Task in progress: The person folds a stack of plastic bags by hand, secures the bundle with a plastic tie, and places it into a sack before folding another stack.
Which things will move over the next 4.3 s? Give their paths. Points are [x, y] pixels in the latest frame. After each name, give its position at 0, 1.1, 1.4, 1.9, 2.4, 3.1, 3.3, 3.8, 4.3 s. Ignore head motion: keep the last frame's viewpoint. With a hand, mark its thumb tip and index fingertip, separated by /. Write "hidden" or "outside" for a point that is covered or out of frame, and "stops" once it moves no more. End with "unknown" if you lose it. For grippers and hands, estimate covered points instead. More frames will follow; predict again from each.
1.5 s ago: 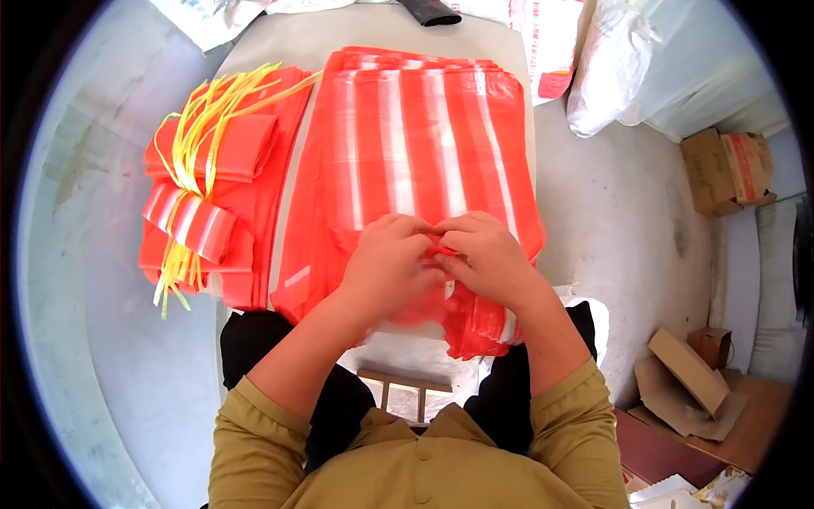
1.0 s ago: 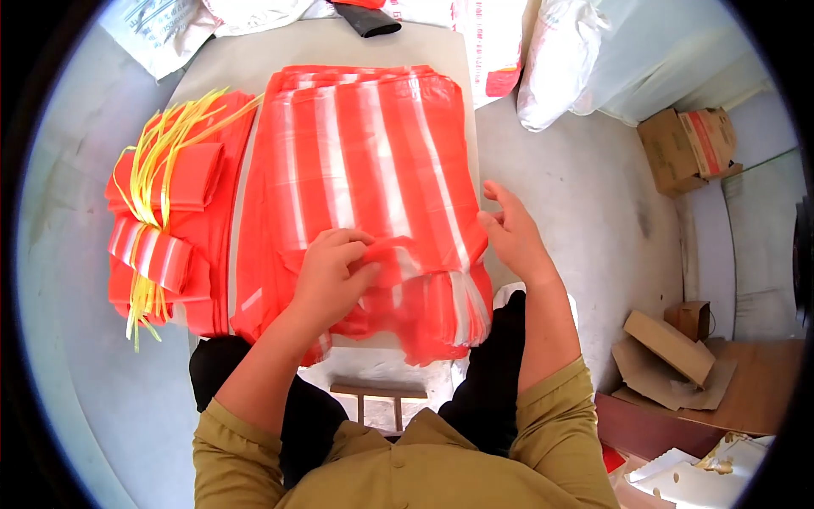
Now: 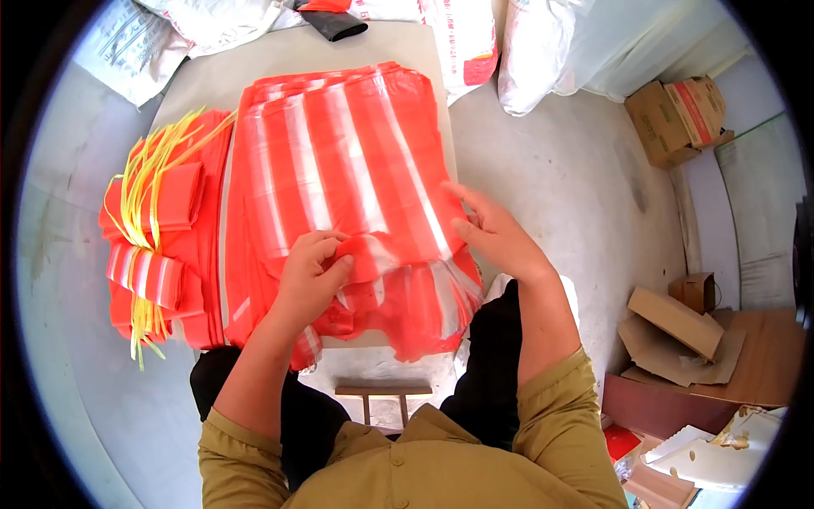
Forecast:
red and white striped plastic bags (batch): [350, 178] [339, 182] stops
left hand: [347, 260]/[349, 251] [355, 281]/[358, 268] [355, 284]/[361, 269] [357, 287]/[358, 274] [357, 292]/[358, 281] [354, 301]/[361, 292] [353, 304]/[362, 294] [354, 306]/[361, 294] [356, 296]/[361, 283]
right hand: [455, 221]/[445, 188] [431, 247]/[400, 236] [424, 243]/[395, 236] [417, 241]/[385, 229] [398, 221]/[375, 208] [367, 213]/[358, 237] [354, 217]/[344, 218] [359, 192]/[340, 182] [372, 254]/[364, 233]

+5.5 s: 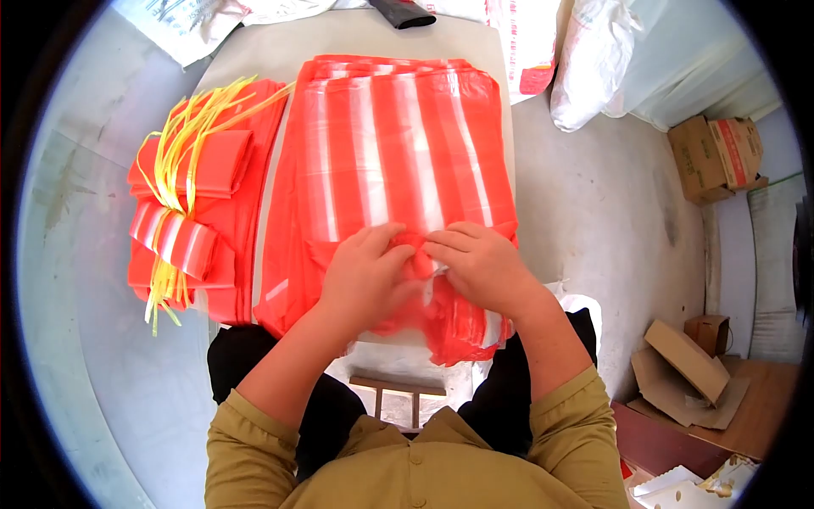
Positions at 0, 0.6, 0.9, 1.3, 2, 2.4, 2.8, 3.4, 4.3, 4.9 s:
red and white striped plastic bags (batch): [407, 172] [404, 172] [412, 168] [411, 167] [405, 168] [398, 179] [393, 183] [398, 183] [394, 182] [400, 172]
left hand: [408, 275]/[410, 246] [396, 270]/[406, 243] [390, 270]/[404, 242] [387, 269]/[404, 240] [378, 271]/[394, 244] [332, 272]/[328, 260] [325, 238]/[315, 244] [323, 224]/[307, 220] [307, 256]/[303, 235] [298, 245]/[309, 217]
right hand: [452, 263]/[432, 247] [445, 261]/[426, 244] [445, 257]/[428, 241] [442, 257]/[428, 241] [444, 261]/[427, 245] [438, 253]/[438, 247] [433, 213]/[440, 200] [497, 233]/[495, 210] [487, 250]/[484, 224] [502, 233]/[486, 218]

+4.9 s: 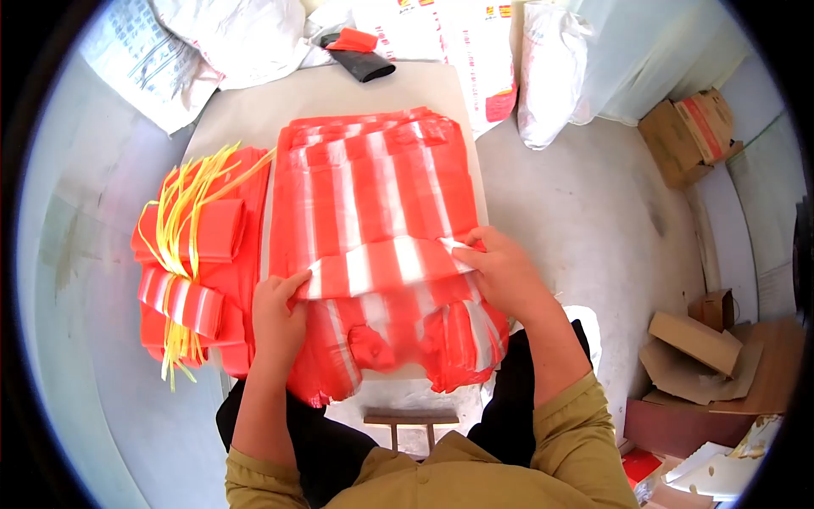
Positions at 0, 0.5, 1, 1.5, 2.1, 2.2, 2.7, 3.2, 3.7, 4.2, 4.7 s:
red and white striped plastic bags (batch): [378, 227] [380, 229] [382, 252] [380, 252] [376, 257] stops
left hand: [298, 301]/[305, 275] [296, 300]/[299, 287] [297, 271]/[295, 271] [295, 264]/[289, 256] [277, 280]/[283, 275] [285, 288]/[287, 281] [289, 296]/[292, 292] [288, 294]/[293, 293] [294, 295]/[296, 298] [296, 295]/[295, 301] [285, 291]/[293, 305]
right hand: [476, 266]/[460, 255] [483, 260]/[470, 251] [469, 235]/[469, 232] [463, 223]/[467, 212] [473, 222]/[473, 207] [479, 224]/[478, 209] [491, 244]/[482, 229] [492, 251]/[486, 227] [485, 249]/[478, 222] stops

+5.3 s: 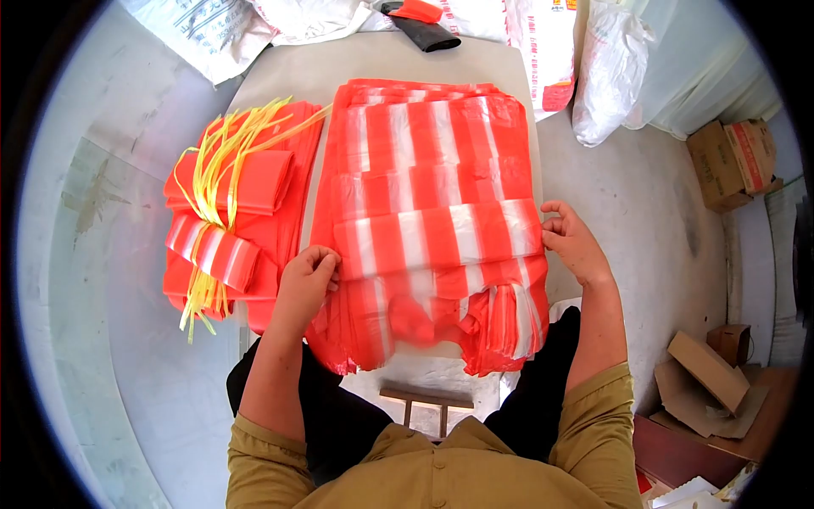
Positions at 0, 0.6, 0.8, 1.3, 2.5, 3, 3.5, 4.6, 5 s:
left hand: [332, 256]/[338, 263] [335, 256]/[340, 263] [335, 258]/[340, 266] [346, 268]/[340, 267] [398, 272]/[409, 228] [360, 261]/[376, 221] [360, 261]/[380, 222] [418, 268]/[428, 231] [391, 258]/[407, 219]
right hand: [541, 232]/[539, 212] [541, 232]/[539, 211] [541, 233]/[538, 211] [541, 232]/[539, 211] [468, 268]/[457, 226] [493, 251]/[473, 210] [506, 243]/[486, 209] [426, 273]/[426, 226] [483, 254]/[469, 213]

